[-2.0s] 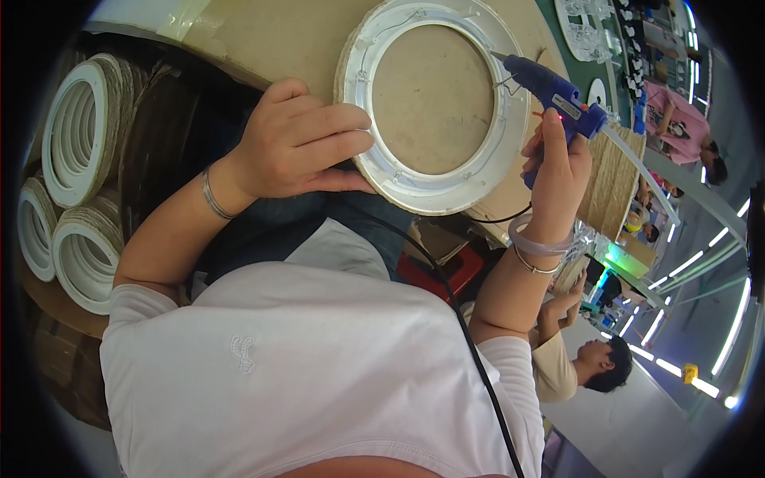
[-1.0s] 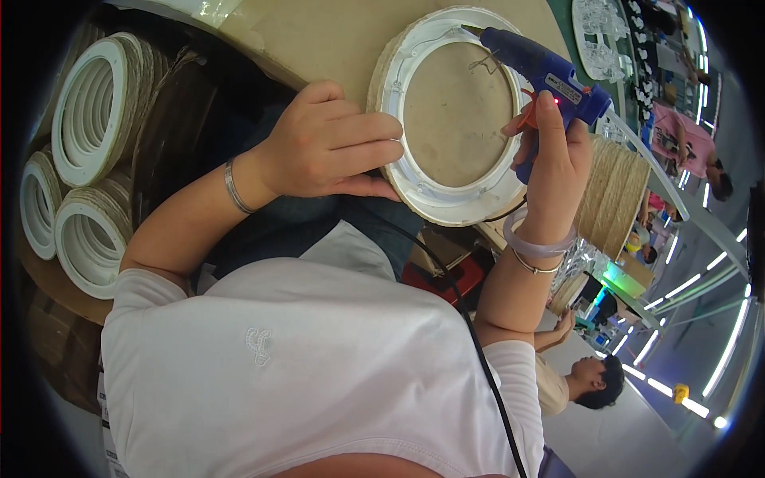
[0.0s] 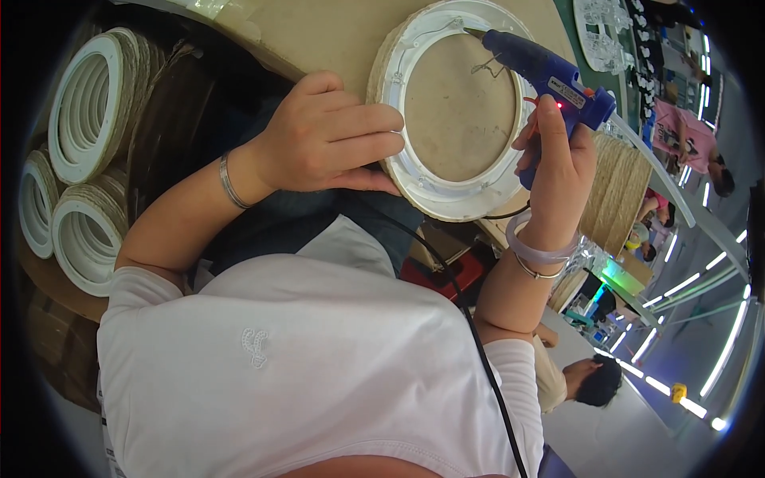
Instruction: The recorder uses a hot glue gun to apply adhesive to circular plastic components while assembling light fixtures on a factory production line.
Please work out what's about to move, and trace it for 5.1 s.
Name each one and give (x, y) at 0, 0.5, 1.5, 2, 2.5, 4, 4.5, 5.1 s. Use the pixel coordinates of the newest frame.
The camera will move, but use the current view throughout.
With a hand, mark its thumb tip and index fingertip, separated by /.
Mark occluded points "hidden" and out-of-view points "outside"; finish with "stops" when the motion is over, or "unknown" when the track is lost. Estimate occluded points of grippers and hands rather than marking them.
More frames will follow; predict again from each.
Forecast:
blue hot glue gun: (553, 81) (600, 135) (614, 316) (603, 312) (587, 235) (575, 232) (685, 192) (674, 156)
white ring with twine rim: (458, 110) (462, 107) outside hidden hidden hidden hidden hidden
stack of white twine-rimmed rings: (613, 195) (613, 195) (613, 195) (613, 195) (596, 171) (538, 131) (615, 173) (609, 163)
left hand: (389, 181)/(390, 142) (395, 162)/(414, 92) unknown
right hand: (551, 100)/(534, 110) (605, 163)/(586, 140) (602, 339)/(597, 310) (591, 310)/(592, 296) (588, 216)/(591, 214) (558, 224)/(559, 212) (694, 237)/(662, 195) (683, 191)/(643, 160)

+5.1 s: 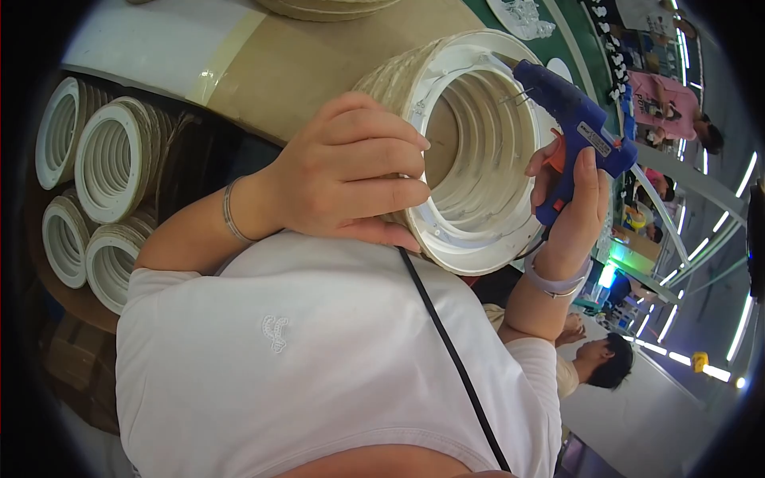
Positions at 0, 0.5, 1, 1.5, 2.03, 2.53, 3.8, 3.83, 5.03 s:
blue hot glue gun: (577, 119) (571, 116) (573, 123) (572, 127) (591, 163) (589, 168) (601, 230) (599, 234) (585, 249)
stack of white twine-rimmed rings: (464, 149) (462, 149) (464, 149) (462, 151) (471, 149) (472, 152) (473, 156) (472, 156) (455, 117)
left hand: (410, 239)/(413, 194) (412, 237)/(407, 195) (410, 238)/(406, 195) (410, 243)/(407, 196) (409, 237)/(406, 195) (408, 239)/(408, 195) (406, 240)/(408, 194) (405, 240)/(407, 194) (483, 211)/(482, 206)
right hand: (593, 149)/(550, 134) (586, 145)/(546, 132) (589, 152)/(548, 140) (586, 153)/(548, 148) (596, 189)/(573, 173) (590, 193)/(569, 184) (597, 251)/(587, 229) (595, 256)/(585, 234) (590, 276)/(572, 251)

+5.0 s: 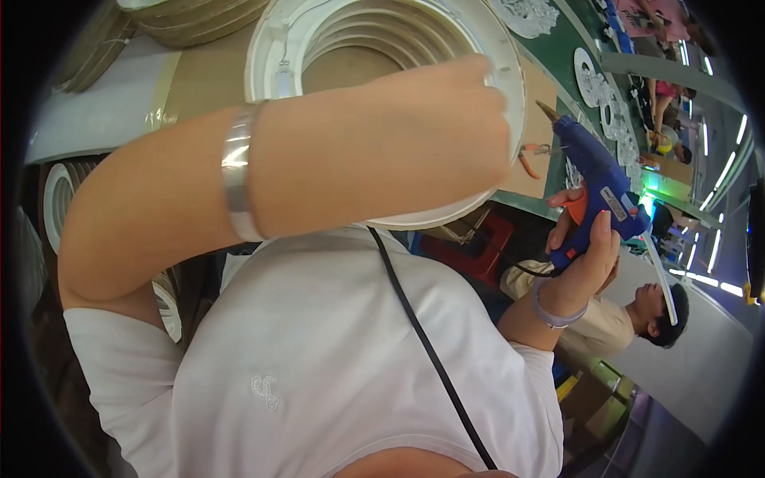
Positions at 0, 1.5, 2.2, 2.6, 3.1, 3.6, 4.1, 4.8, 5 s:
blue hot glue gun: (600, 177) (592, 155) (592, 156) (592, 156) (597, 156) (503, 88) (476, 81) (488, 78) (491, 81)
stack of white twine-rimmed rings: (380, 66) (398, 106) (392, 108) (393, 108) (393, 107) (374, 100) (362, 100) (368, 101) (369, 102)
left hand: (447, 159)/(449, 154) (350, 243)/(353, 184) (320, 223)/(314, 194) unknown
right hand: (614, 211)/(586, 183) (605, 184)/(578, 179) (601, 188)/(579, 185) (605, 184)/(582, 186) (612, 187)/(596, 174) (535, 147)/(516, 92) (496, 125)/(485, 91) (531, 134)/(495, 102) (536, 134)/(504, 99)

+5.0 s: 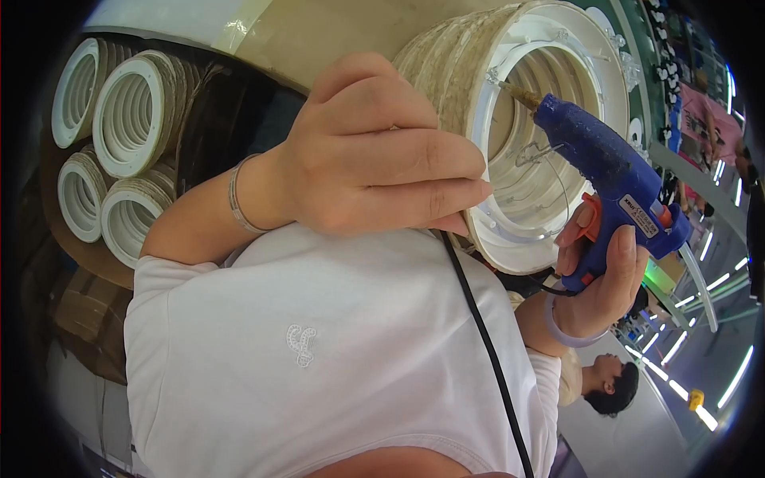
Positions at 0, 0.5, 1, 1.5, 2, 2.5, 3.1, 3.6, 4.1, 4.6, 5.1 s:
blue hot glue gun: (612, 173) (611, 176) (593, 269) (579, 272) (580, 269) (587, 269) (584, 262) (608, 316) (576, 321) (584, 297) (589, 300)
stack of white twine-rimmed rings: (520, 134) (524, 138) (529, 136) (526, 143) (525, 142) (526, 147) (528, 141) (533, 158) (516, 181) (509, 145) (520, 152)
left hand: (447, 213)/(469, 190) (448, 219)/(473, 193) (448, 208)/(483, 177) (435, 209)/(470, 175) (437, 213)/(477, 180) (436, 216)/(473, 183) (439, 213)/(477, 176) (435, 216)/(471, 178) (496, 293)/(498, 276) (491, 238)/(510, 230) (499, 251)/(527, 242)
right hand: (629, 236)/(607, 185) (619, 229)/(604, 189) (610, 316)/(587, 270) (591, 319)/(586, 264) (592, 316)/(590, 261) (594, 315)/(600, 264) (590, 307)/(601, 259) (608, 354)/(602, 316) (572, 354)/(577, 318) (583, 332)/(590, 298) (588, 333)/(590, 303)

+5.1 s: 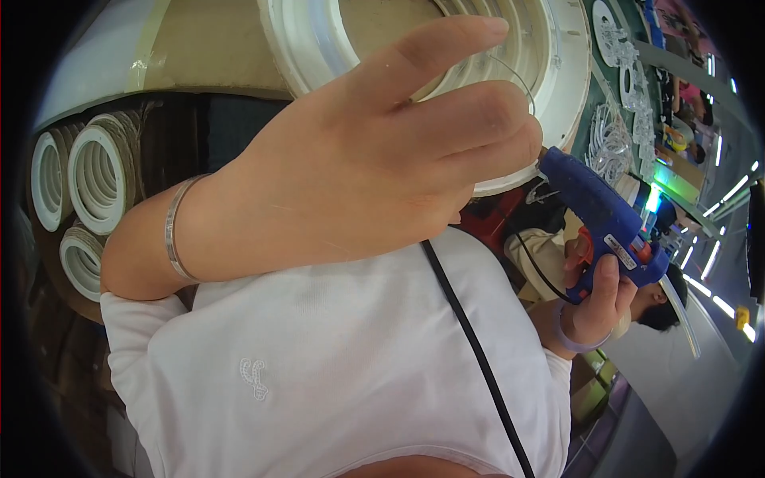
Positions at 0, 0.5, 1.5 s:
blue hot glue gun: (602, 215) (605, 210) (627, 227)
stack of white twine-rimmed rings: (427, 48) (421, 34) (434, 34)
right hand: (611, 259)/(606, 220) (617, 252)/(611, 219) (635, 272)/(617, 226)

